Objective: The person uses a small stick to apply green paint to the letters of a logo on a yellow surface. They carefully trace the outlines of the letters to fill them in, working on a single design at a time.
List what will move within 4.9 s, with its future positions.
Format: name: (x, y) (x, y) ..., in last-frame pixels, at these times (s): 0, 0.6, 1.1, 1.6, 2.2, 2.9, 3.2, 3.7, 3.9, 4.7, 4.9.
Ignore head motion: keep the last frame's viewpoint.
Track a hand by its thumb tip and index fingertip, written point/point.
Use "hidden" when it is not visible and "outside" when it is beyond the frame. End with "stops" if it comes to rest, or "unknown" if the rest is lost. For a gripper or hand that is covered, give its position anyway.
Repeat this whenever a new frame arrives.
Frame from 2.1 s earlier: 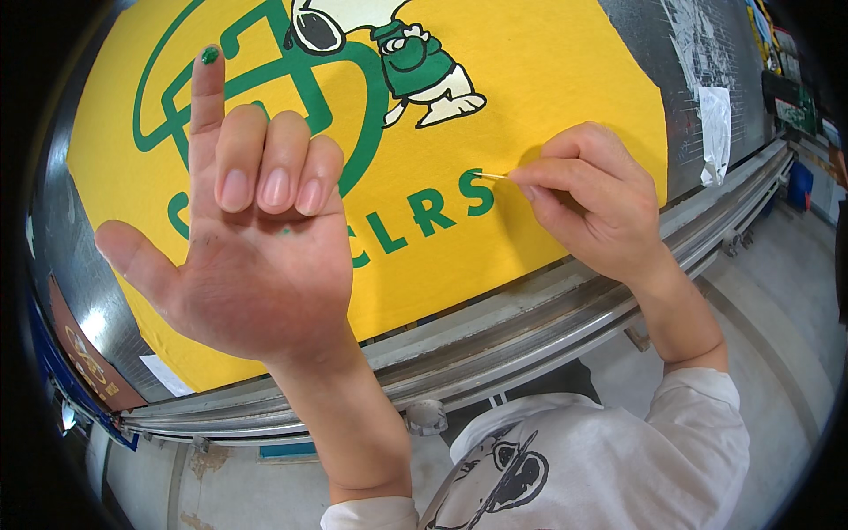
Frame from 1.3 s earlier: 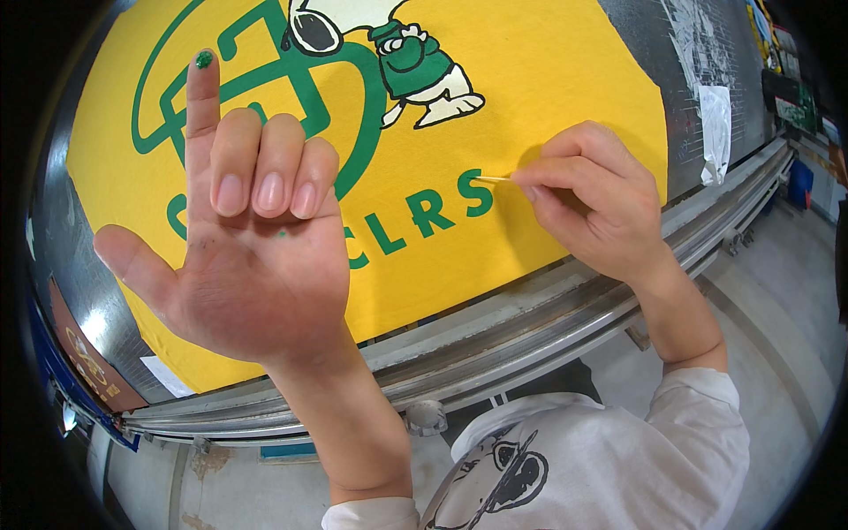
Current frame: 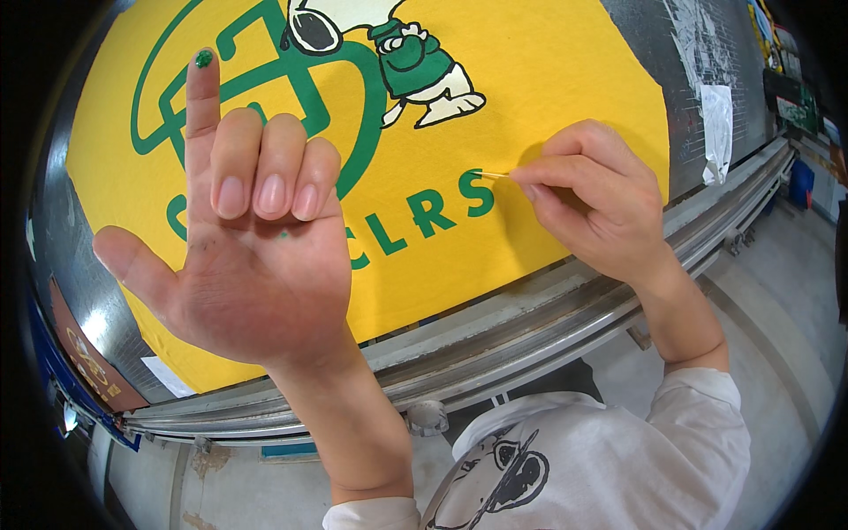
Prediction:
thin wooden stick: (497, 175) (500, 175) (500, 174) (525, 160) (519, 150) (502, 181) stops
right hand: (533, 186)/(526, 176) (539, 183)/(531, 176) (539, 181)/(531, 174) (558, 174)/(554, 160) (554, 170)/(548, 154) (545, 188)/(534, 180) (540, 186)/(534, 178) stops

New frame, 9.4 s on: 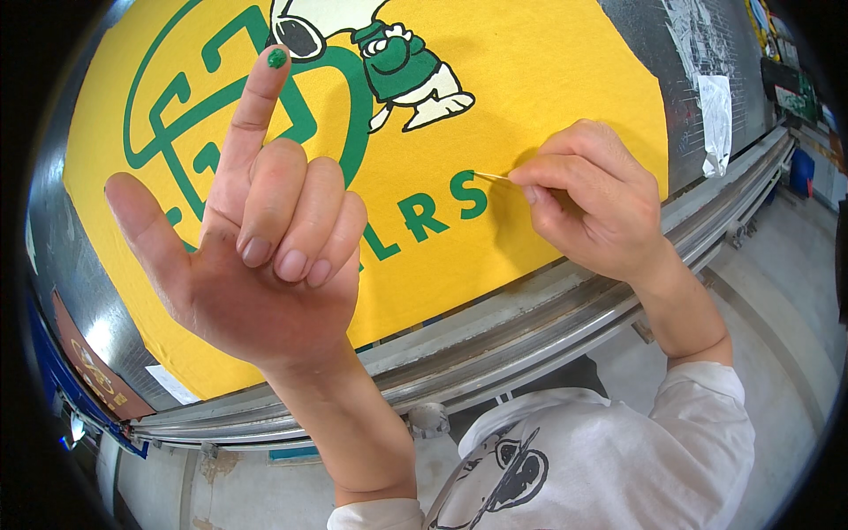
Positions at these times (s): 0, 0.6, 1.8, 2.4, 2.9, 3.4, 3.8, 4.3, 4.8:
thin wooden stick: (494, 176) (495, 176) (520, 155) (525, 152) (496, 180) stops
right hand: (536, 186)/(526, 181) (536, 186)/(529, 179) (560, 169)/(553, 157) (561, 169)/(554, 158) (538, 185)/(528, 181) stops

